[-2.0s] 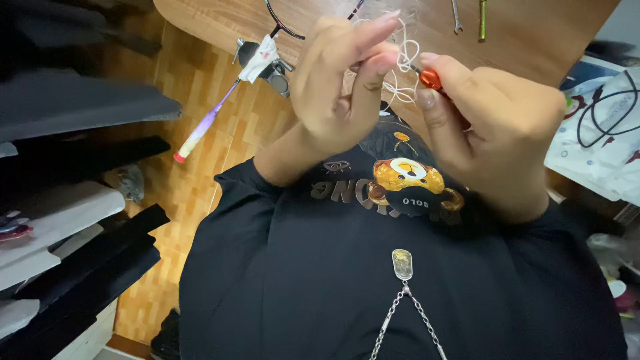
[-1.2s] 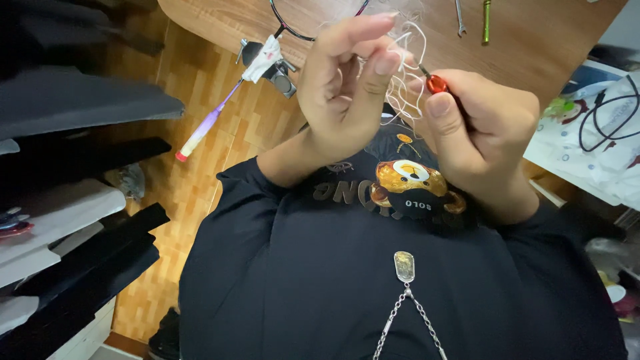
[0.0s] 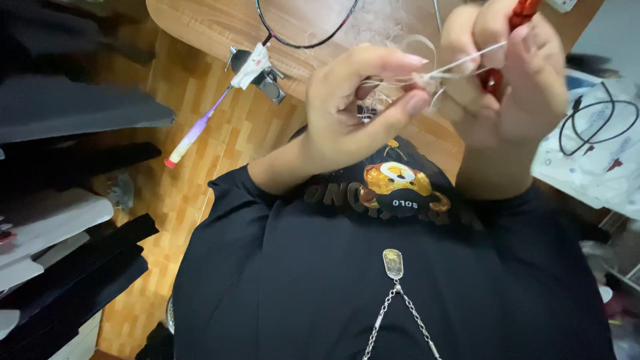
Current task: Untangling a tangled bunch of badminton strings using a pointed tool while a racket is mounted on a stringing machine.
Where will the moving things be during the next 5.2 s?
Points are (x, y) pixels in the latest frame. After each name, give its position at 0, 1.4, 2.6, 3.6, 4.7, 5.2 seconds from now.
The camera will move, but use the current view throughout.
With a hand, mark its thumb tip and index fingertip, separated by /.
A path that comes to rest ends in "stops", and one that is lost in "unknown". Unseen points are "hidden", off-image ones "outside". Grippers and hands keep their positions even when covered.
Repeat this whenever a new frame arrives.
tangled bunch of white string: (420, 78) (404, 96) (405, 92) (407, 93) (416, 74) (392, 61)
red-handled awl: (512, 35) (501, 147) (491, 120) (509, 62) (440, 80) (476, 41)
left hand: (418, 96)/(413, 62) (399, 92)/(399, 86) (390, 92)/(397, 81) (393, 100)/(388, 99) (400, 71)/(405, 65) (370, 45)/(372, 53)
right hand: (532, 34)/(495, 57) (451, 155)/(446, 139) (451, 125)/(443, 120) (485, 77)/(467, 80) (391, 110)/(443, 68) (451, 57)/(457, 46)

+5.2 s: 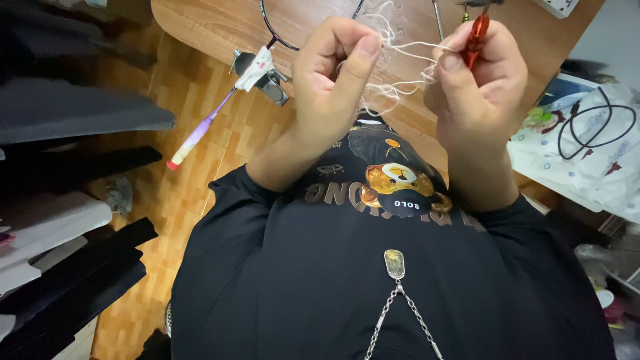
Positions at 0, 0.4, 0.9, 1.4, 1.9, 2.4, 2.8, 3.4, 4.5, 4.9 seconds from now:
tangled bunch of white string: (392, 60) (376, 50) (381, 37) (386, 37) (397, 30) (380, 34) (390, 55) (390, 58) (412, 27) (406, 28)
red-handled awl: (476, 40) (421, 93) (545, 32) (571, 69) (587, 37) (469, 44) (472, 51) (431, 33) (449, 149) (413, 81)
left hand: (370, 44)/(372, 52) (353, 26)/(355, 30) outside/(256, 6) (279, 5)/(285, 25) (288, 18)/(290, 20) (329, 22)/(334, 24) (362, 32)/(364, 43) (366, 61)/(352, 36) (388, 52)/(384, 47) (380, 68)/(384, 55)
right hand: (451, 56)/(457, 45) (426, 115)/(421, 112) (553, 59)/(526, 69) (605, 77)/(590, 16) (612, 49)/(583, 47) (459, 48)/(457, 51) (442, 43)/(455, 4) (411, 43)/(408, 54) (462, 126)/(453, 100) (425, 82)/(415, 50)

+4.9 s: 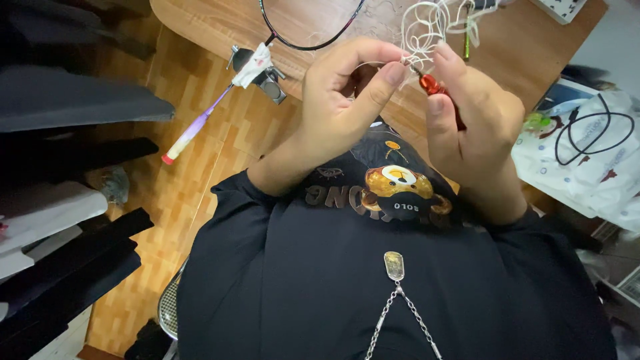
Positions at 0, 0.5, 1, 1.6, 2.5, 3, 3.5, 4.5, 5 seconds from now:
tangled bunch of white string: (426, 32) (422, 36) (413, 40) (419, 44) (407, 52) (393, 64) (423, 59) (410, 53) (402, 58)
red-handled awl: (431, 86) (430, 88) (426, 90) (426, 99) (423, 102) (415, 113) (432, 107) (423, 107) (422, 112)
left hand: (397, 72)/(401, 59) (398, 76)/(402, 63) (397, 73)/(393, 62) (393, 80)/(397, 69) (396, 85)/(390, 72) (393, 97)/(384, 88) (408, 95)/(401, 87) (400, 90)/(398, 72) (399, 89)/(397, 81)
right hand: (442, 87)/(435, 55) (432, 87)/(431, 65) (428, 90)/(423, 68) (435, 93)/(422, 76) (429, 101)/(423, 82) (425, 117)/(412, 98) (439, 116)/(438, 91) (431, 108)/(427, 84) (428, 112)/(427, 89)

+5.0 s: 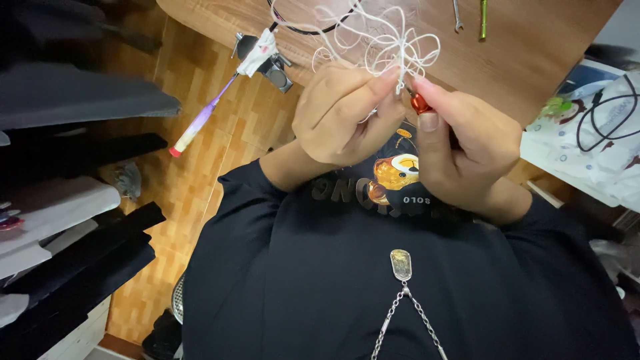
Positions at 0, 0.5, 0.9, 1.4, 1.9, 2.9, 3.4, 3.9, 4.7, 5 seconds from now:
tangled bunch of white string: (396, 46) (389, 49) (406, 58) (403, 41) (405, 44) (399, 52) stops
red-handled awl: (420, 103) (417, 107) (438, 102) (421, 105) (421, 101) (423, 103) (427, 109) (427, 111) (429, 113) (433, 110)
left hand: (395, 80)/(389, 72) (403, 86)/(391, 76) (403, 97)/(392, 93) (394, 78)/(386, 66) (398, 84)/(394, 63) (401, 85)/(394, 70) (398, 93)/(398, 77) (400, 94)/(399, 79) (404, 99)/(396, 86) (409, 99)/(395, 89)
right hand: (426, 104)/(424, 79) (427, 113)/(412, 88) (438, 104)/(435, 88) (425, 103)/(426, 78) (427, 101)/(428, 76) (428, 106)/(431, 78) (436, 114)/(435, 93) (430, 109)/(434, 84) (434, 117)/(438, 97) (438, 109)/(444, 88)

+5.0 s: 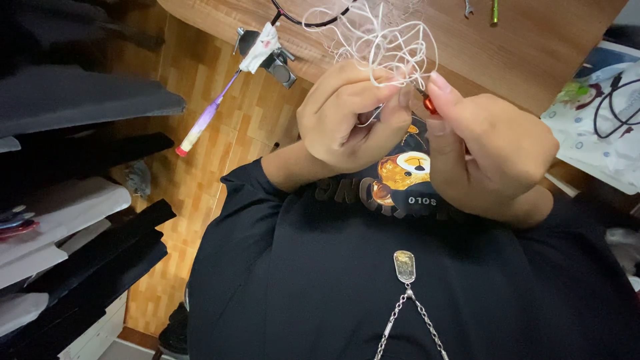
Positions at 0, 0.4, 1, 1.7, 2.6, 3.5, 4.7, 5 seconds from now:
tangled bunch of white string: (392, 50) (389, 50) (391, 53) (394, 51) (412, 36) (422, 34) (425, 50) (424, 52)
red-handled awl: (430, 104) (426, 98) (433, 101) (435, 98) (455, 93) (435, 83) hidden hidden
left hand: (405, 94)/(389, 84) (401, 88)/(387, 84) (406, 92)/(393, 86) (405, 84)/(401, 78) (401, 75)/(402, 63) (404, 76)/(408, 67) (402, 94)/(407, 83) (403, 94)/(406, 83)
right hand: (436, 103)/(441, 81) (425, 112)/(432, 92) (437, 103)/(434, 79) (427, 103)/(441, 83) (464, 97)/(458, 88) (441, 89)/(439, 67) (439, 103)/(434, 84) (439, 106)/(435, 85)

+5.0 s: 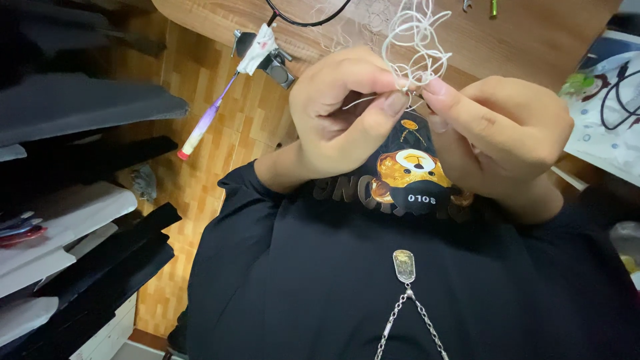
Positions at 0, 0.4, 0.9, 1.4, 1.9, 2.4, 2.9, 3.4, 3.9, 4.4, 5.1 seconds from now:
tangled bunch of white string: (416, 52) (420, 63) (406, 65) (427, 70) (423, 63) (413, 57) (424, 75) (428, 94) (423, 76) (424, 63) (440, 46)
red-handled awl: hidden hidden (468, 117) (448, 122) (455, 113) (463, 103) (483, 119) (454, 138) (491, 132) (466, 120) (462, 100)
left hand: (396, 95)/(398, 84) (397, 103)/(399, 93) (390, 108)/(389, 97) (403, 116)/(404, 110) (406, 106)/(402, 101) (400, 105)/(395, 104) (407, 121)/(400, 125) (412, 133)/(406, 130) (403, 124)/(401, 121) (413, 113)/(412, 100) (415, 87)/(414, 78)
right hand: (434, 106)/(428, 85) (434, 112)/(426, 98) (438, 115)/(420, 105) (447, 131)/(442, 107) (451, 119)/(435, 102) (438, 112)/(421, 104) (473, 138)/(441, 116) (451, 146)/(441, 120) (459, 145)/(457, 117) (427, 114)/(433, 94) (424, 94)/(438, 78)

